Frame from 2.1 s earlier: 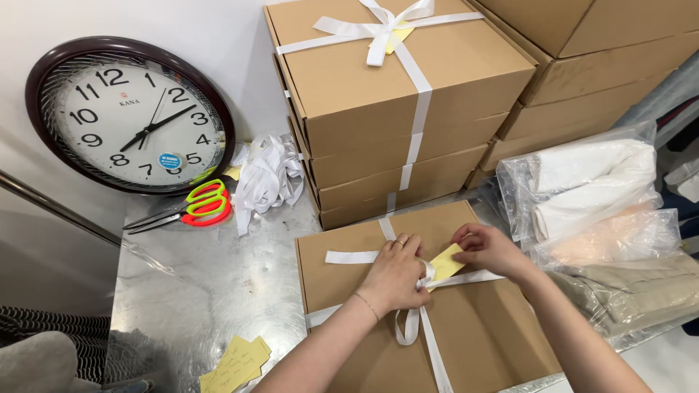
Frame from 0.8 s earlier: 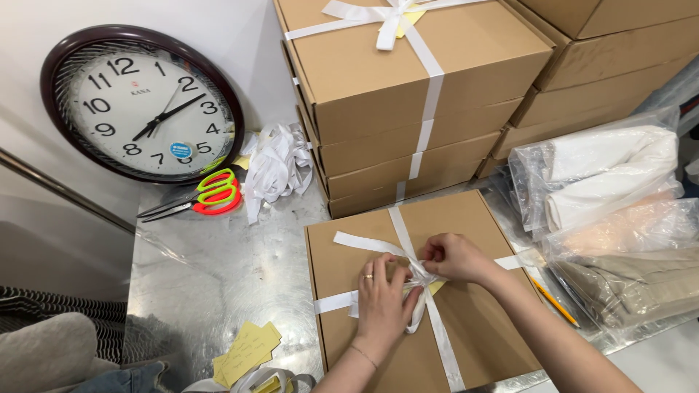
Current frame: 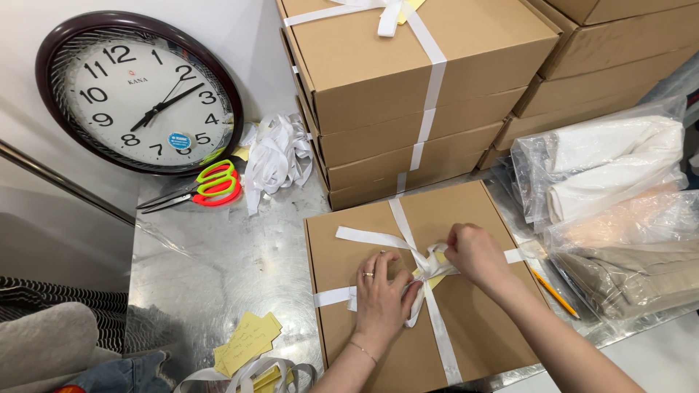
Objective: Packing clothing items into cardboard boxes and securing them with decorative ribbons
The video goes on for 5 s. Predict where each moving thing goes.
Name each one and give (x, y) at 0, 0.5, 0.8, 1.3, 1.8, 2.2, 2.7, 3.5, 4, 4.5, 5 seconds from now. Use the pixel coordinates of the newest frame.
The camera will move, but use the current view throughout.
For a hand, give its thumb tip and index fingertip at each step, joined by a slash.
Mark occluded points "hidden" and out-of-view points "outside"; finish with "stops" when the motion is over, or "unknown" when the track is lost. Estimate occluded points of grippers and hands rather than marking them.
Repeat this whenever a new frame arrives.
cardboard box with white bow: (424, 286) (424, 286) (424, 286) (436, 302) (491, 326) (609, 313) outside outside outside stops
yellow paper note: (430, 275) (430, 275) (430, 275) (431, 291) (491, 316) (597, 269) outside outside outside stops
white ribbon tied in a bow: (426, 271) (424, 268) (424, 268) (422, 269) (461, 274) (537, 207) outside outside outside stops
plain cardboard box: (617, 9) (617, 9) (617, 9) (617, 9) (617, 9) (617, 9) (617, 9) (617, 9) (617, 9) outside outside
left hand: (419, 280)/(406, 282) (379, 269)/(369, 253) (312, 307)/(300, 302) (346, 335)/(322, 313) (372, 378)/(329, 337) outside/(311, 356) (258, 48)/(239, 26) (271, 31)/(259, 5) (657, 43)/(618, 4) outside outside/(618, 56)
right hand: (452, 249)/(454, 248) (464, 245)/(469, 221) (535, 250)/(537, 257) (525, 297)/(513, 293) (594, 310)/(573, 291) outside/(697, 248) outside outside/(583, 0) outside outside outside

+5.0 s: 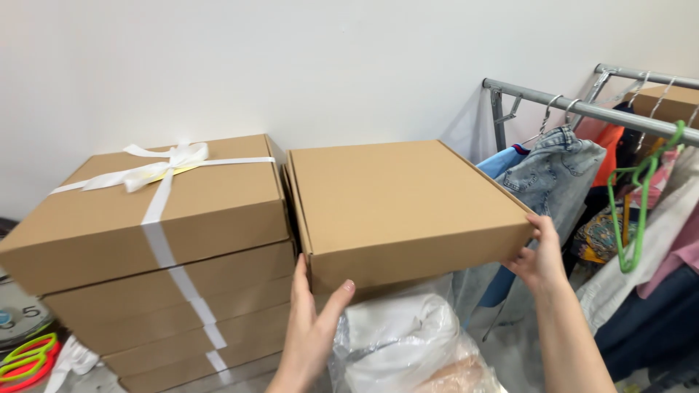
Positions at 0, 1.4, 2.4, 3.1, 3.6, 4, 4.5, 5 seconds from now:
plain cardboard box: (406, 207) outside outside outside stops
white garment in plastic bag: (399, 333) (399, 333) (399, 333) (399, 333) (403, 339) (404, 334) (398, 315) (356, 356)
left hand: (346, 285)/(300, 258) outside outside outside (346, 346)/(323, 354) (345, 338)/(350, 350) (318, 321)/(328, 340) (247, 337)/(280, 329)
right hand: (528, 219)/(527, 227) outside outside outside (474, 356)/(479, 312) (453, 343)/(441, 313) (450, 302)/(442, 276) (449, 360)/(439, 326)

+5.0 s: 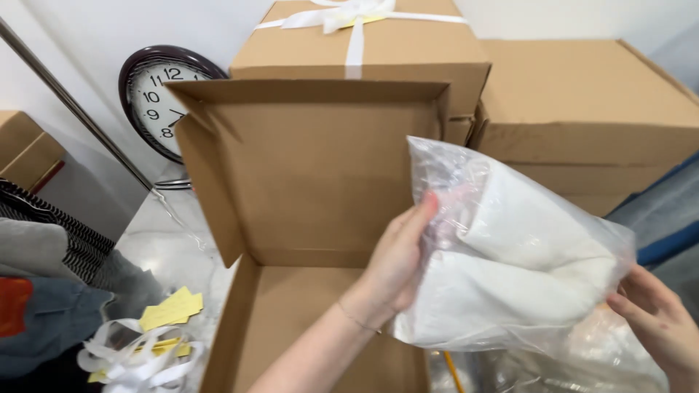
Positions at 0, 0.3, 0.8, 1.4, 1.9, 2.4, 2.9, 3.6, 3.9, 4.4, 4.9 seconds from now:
plain cardboard box: (328, 267) (328, 267) (328, 267) (328, 267) (328, 267) (307, 281) (317, 361) (322, 361) (332, 343) (332, 268) (321, 261)
white garment in plastic bag: (513, 257) (376, 289) (272, 331) (298, 347) (296, 342) (296, 353) hidden hidden hidden hidden hidden
left hand: (435, 198)/(463, 202) (348, 219)/(392, 232) (207, 276)/(235, 271) (309, 334)/(294, 298) (288, 318)/(281, 285) (209, 250)/(216, 230) (160, 353)/(207, 336) outside outside (152, 289)/(163, 262) (100, 225)/(148, 194)
right hand: (610, 297)/(606, 262) (538, 296)/(545, 265) (360, 328)/(364, 308) (344, 341)/(357, 303) (339, 339)/(352, 300) (473, 278)/(467, 264) (467, 359)/(437, 342) outside outside/(485, 385) (464, 267)/(459, 255) (451, 234)/(452, 208)

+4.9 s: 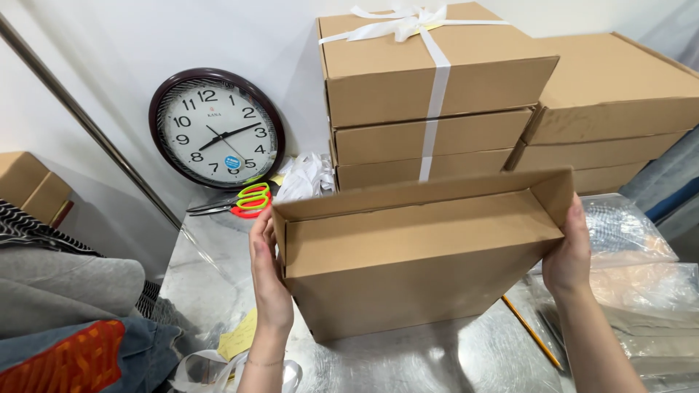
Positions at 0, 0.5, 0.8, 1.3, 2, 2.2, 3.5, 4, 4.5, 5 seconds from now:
plain cardboard box: (421, 257) (429, 278) (436, 342) (414, 321) (412, 299) stops
long white ribbon: hidden hidden hidden hidden (297, 201) (299, 199) outside outside outside outside
left hand: (256, 241)/(272, 208) (303, 301)/(273, 257) outside/(276, 362) outside (310, 216)/(309, 213) (313, 215)/(307, 214) outside outside outside outside
right hand: (574, 206)/(558, 185) (571, 262)/(575, 226) (601, 378)/(593, 337) (543, 376)/(528, 370) (373, 279)/(368, 275) (373, 279)/(368, 277) outside unknown

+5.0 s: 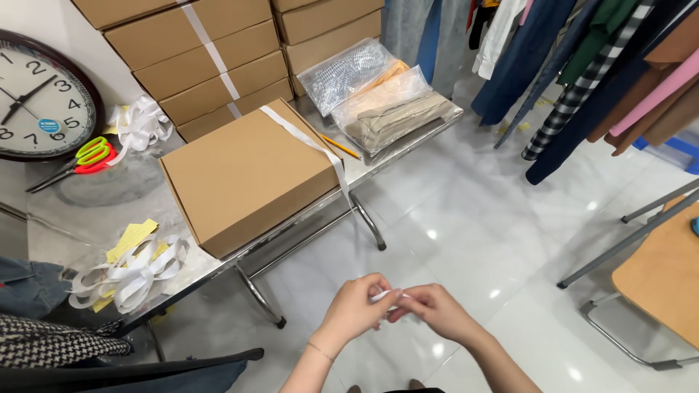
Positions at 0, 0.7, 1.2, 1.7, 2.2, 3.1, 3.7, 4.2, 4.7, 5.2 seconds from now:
long white ribbon: (382, 297) (367, 293) outside outside outside (385, 286) (321, 237) (312, 244) (267, 179) (259, 160)
left hand: (398, 295)/(390, 308) (421, 355)/(425, 372) outside outside outside (371, 305)/(380, 319) (277, 249)/(269, 284) (216, 304)/(221, 318) (150, 242)/(143, 265) (167, 203)/(167, 212)
right hand: (400, 300)/(391, 310) (403, 371)/(381, 352) outside outside outside (397, 254)/(411, 265) (366, 223)/(374, 234) (391, 194)/(400, 204) (362, 132)/(366, 140) (331, 127)/(335, 130)

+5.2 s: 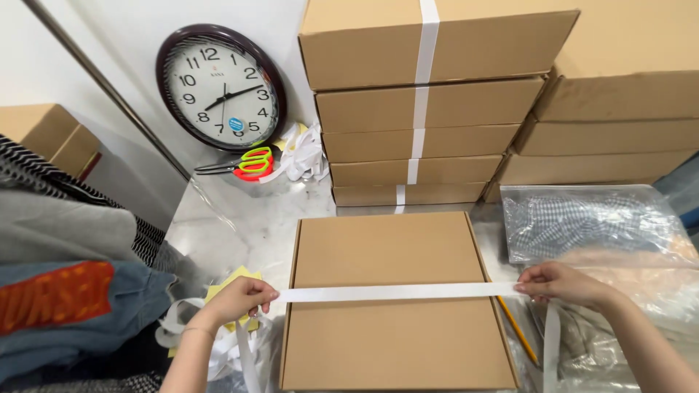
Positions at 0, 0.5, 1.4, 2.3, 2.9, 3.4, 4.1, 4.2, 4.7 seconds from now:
plain cardboard box: (393, 300) (393, 300) (401, 291) (389, 285) stops
long white ribbon: (399, 291) (394, 299) (405, 303) (495, 274) (494, 261) (472, 248) (514, 271) (512, 269) (535, 279)
left hand: (277, 295)/(271, 308) (284, 305)/(285, 314) (284, 292)/(290, 289) (262, 294)/(275, 279) (214, 261)/(218, 263) (298, 230)/(295, 240) (280, 316)/(280, 304) (278, 321)/(279, 313) (271, 296)/(268, 312)
right hand: (516, 291)/(518, 297) (499, 303)/(492, 303) (502, 295)/(501, 277) (511, 278)/(490, 258) (544, 249)/(551, 253) (463, 235)/(468, 229) (525, 267)/(526, 250) (531, 259)/(529, 250) (562, 255)/(570, 254)

